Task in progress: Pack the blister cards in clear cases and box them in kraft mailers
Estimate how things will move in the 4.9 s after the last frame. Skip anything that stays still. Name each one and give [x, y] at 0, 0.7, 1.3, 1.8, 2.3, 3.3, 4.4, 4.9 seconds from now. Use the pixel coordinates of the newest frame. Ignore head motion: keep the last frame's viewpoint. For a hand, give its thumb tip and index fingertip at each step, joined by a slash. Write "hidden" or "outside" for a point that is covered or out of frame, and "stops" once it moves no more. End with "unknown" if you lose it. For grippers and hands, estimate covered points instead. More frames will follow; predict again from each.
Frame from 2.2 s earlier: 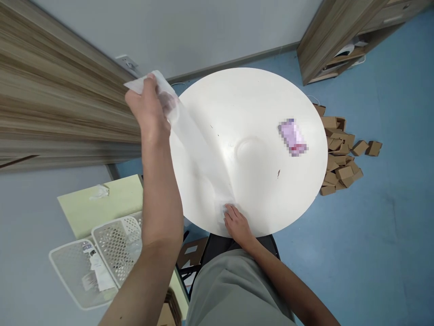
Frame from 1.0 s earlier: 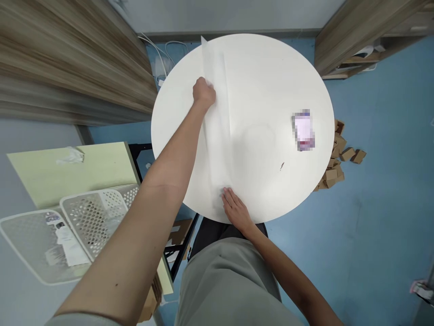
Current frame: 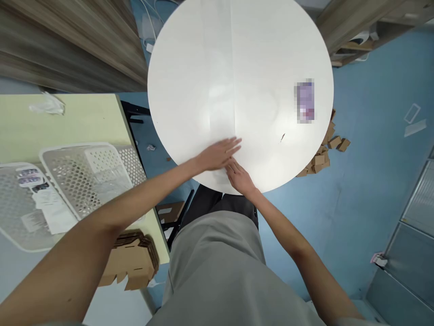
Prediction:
white foam wrapping sleeve: [221, 91] [219, 101] [221, 107] [222, 108] [222, 108] [231, 101] [234, 88] [234, 85]
left hand: [235, 157]/[243, 143] [219, 170]/[228, 155] [219, 175]/[231, 164] [211, 181]/[229, 168] [217, 183]/[229, 170] [221, 160]/[219, 164] [230, 157]/[227, 148] [221, 144]/[219, 139]
right hand: [228, 173]/[222, 163] [235, 168]/[224, 159] [235, 176]/[228, 176] [234, 177]/[228, 177] [235, 177]/[231, 177] [226, 159]/[229, 162] [228, 155]/[226, 151] [232, 141]/[234, 134]

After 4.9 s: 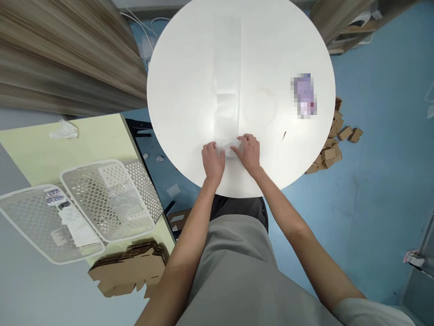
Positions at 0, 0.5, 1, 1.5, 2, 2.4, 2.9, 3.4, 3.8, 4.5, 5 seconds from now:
white foam wrapping sleeve: [228, 89] [231, 93] [232, 92] [234, 88] [234, 92] [226, 126] [222, 117] [222, 111] [225, 120] [224, 107] [232, 106]
left hand: [222, 149]/[220, 143] [224, 158]/[229, 141] [227, 152]/[227, 140] [223, 131]/[220, 127] [225, 143]/[231, 124] [226, 171]/[227, 158] [223, 152]/[218, 160] [222, 152]/[229, 141] [221, 161]/[227, 144] [221, 139]/[217, 145] [222, 138]/[232, 128]
right hand: [232, 144]/[234, 138] [229, 159]/[226, 141] [230, 152]/[229, 141] [232, 127]/[238, 120] [230, 142]/[227, 126] [228, 172]/[225, 158] [230, 148]/[231, 147] [230, 149]/[223, 144] [231, 161]/[224, 147] [230, 136]/[229, 134] [233, 129]/[228, 129]

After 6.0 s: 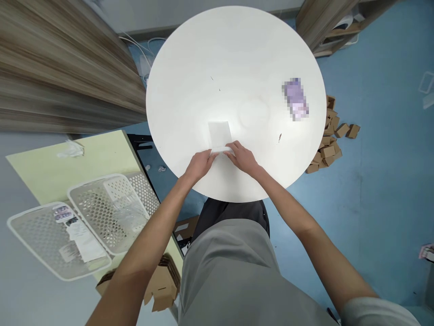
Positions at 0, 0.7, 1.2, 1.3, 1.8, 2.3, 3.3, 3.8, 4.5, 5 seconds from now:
white foam wrapping sleeve: [220, 138] [221, 135] [224, 148] [224, 146] [220, 141] [217, 136] [197, 129] [199, 126] [203, 134] [203, 134]
kraft cardboard mailer box: [149, 286] [149, 286] [149, 286] [149, 286] [149, 286] [149, 286] [149, 286] [149, 286] [149, 286] outside
left hand: [218, 153]/[217, 156] [221, 154]/[226, 142] [220, 163]/[224, 151] [220, 161]/[224, 150] [220, 148]/[220, 142] [223, 151]/[219, 144] [196, 136]/[189, 135] [197, 135]/[192, 133] [195, 270]/[196, 264] [178, 274]/[174, 271]
right hand: [225, 152]/[225, 146] [227, 151]/[222, 142] [230, 163]/[225, 151] [229, 161]/[225, 150] [225, 147]/[224, 143] [222, 135]/[227, 128] [198, 130]/[203, 129] [202, 131]/[207, 127] [188, 187]/[194, 190] [160, 293]/[166, 289]

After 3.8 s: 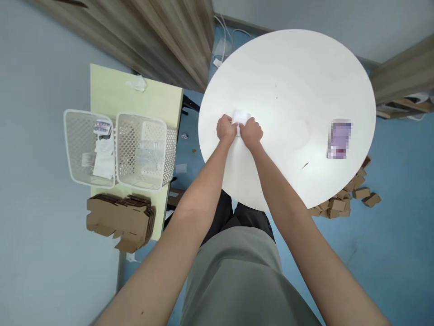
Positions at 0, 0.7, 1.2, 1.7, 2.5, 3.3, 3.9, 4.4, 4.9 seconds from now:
kraft cardboard mailer box: [119, 222] [119, 222] [116, 225] [117, 219] [74, 165] [264, 156] [261, 152] [261, 162] [261, 163]
left hand: [235, 124]/[232, 121] [167, 237]/[170, 232] [150, 232]/[148, 226] [137, 237]/[144, 233] [129, 244]/[105, 224] [250, 184]/[259, 180] [241, 179]/[247, 168] [236, 173]/[244, 156] [244, 175]/[244, 158]
right hand: [241, 123]/[246, 123] [205, 163]/[209, 168] [131, 237]/[137, 237] [166, 232]/[168, 235] [172, 237]/[175, 220] [287, 181]/[288, 174] [268, 160]/[275, 151] [259, 188]/[271, 166] [262, 188]/[269, 166]

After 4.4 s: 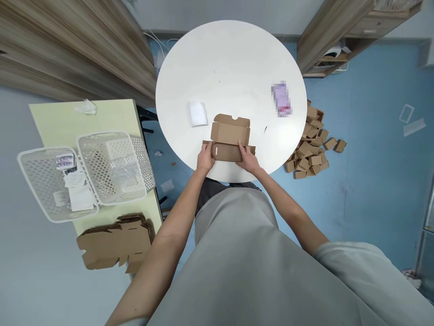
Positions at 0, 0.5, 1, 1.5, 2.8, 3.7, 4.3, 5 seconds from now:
white foam wrapping sleeve: [197, 113] [197, 113] [197, 113] [197, 113] [197, 113] [190, 144] [231, 157] [229, 155]
left hand: [212, 158]/[213, 141] [218, 156]/[212, 141] [216, 156]/[215, 156] [215, 157]/[216, 157] [207, 145]/[207, 146] [189, 146]/[183, 139] [227, 156]/[225, 152] [225, 155]/[223, 155]
right hand: [237, 163]/[238, 140] [239, 162]/[237, 141] [237, 164]/[236, 142] [251, 154]/[254, 149] [243, 153]/[247, 158] [246, 160]/[247, 164] [234, 152]/[235, 149] [235, 154]/[234, 151]

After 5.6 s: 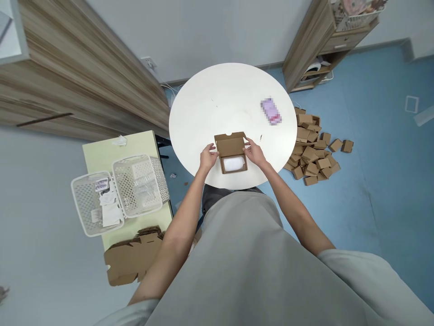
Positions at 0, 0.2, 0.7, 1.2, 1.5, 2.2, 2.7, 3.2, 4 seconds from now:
white foam wrapping sleeve: [233, 164] [233, 164] [235, 162] [236, 164] [237, 164] [232, 162] [226, 166] [236, 184] [253, 219]
kraft cardboard mailer box: [231, 152] [234, 157] [236, 168] [238, 170] [238, 170] [233, 167] [228, 171] [228, 171] [258, 225]
left hand: [218, 152]/[215, 143] [220, 160]/[218, 150] [225, 179]/[225, 165] [229, 184]/[230, 176] [229, 182]/[230, 176] [224, 177]/[227, 177] [218, 177]/[219, 178] [216, 172]/[216, 171] [244, 241]/[243, 231]
right hand: [243, 148]/[244, 138] [244, 154]/[245, 143] [253, 171]/[247, 159] [252, 177]/[249, 167] [250, 174]/[250, 171] [246, 166]/[246, 162] [238, 165]/[243, 167] [233, 164]/[234, 160] [269, 226]/[262, 210]

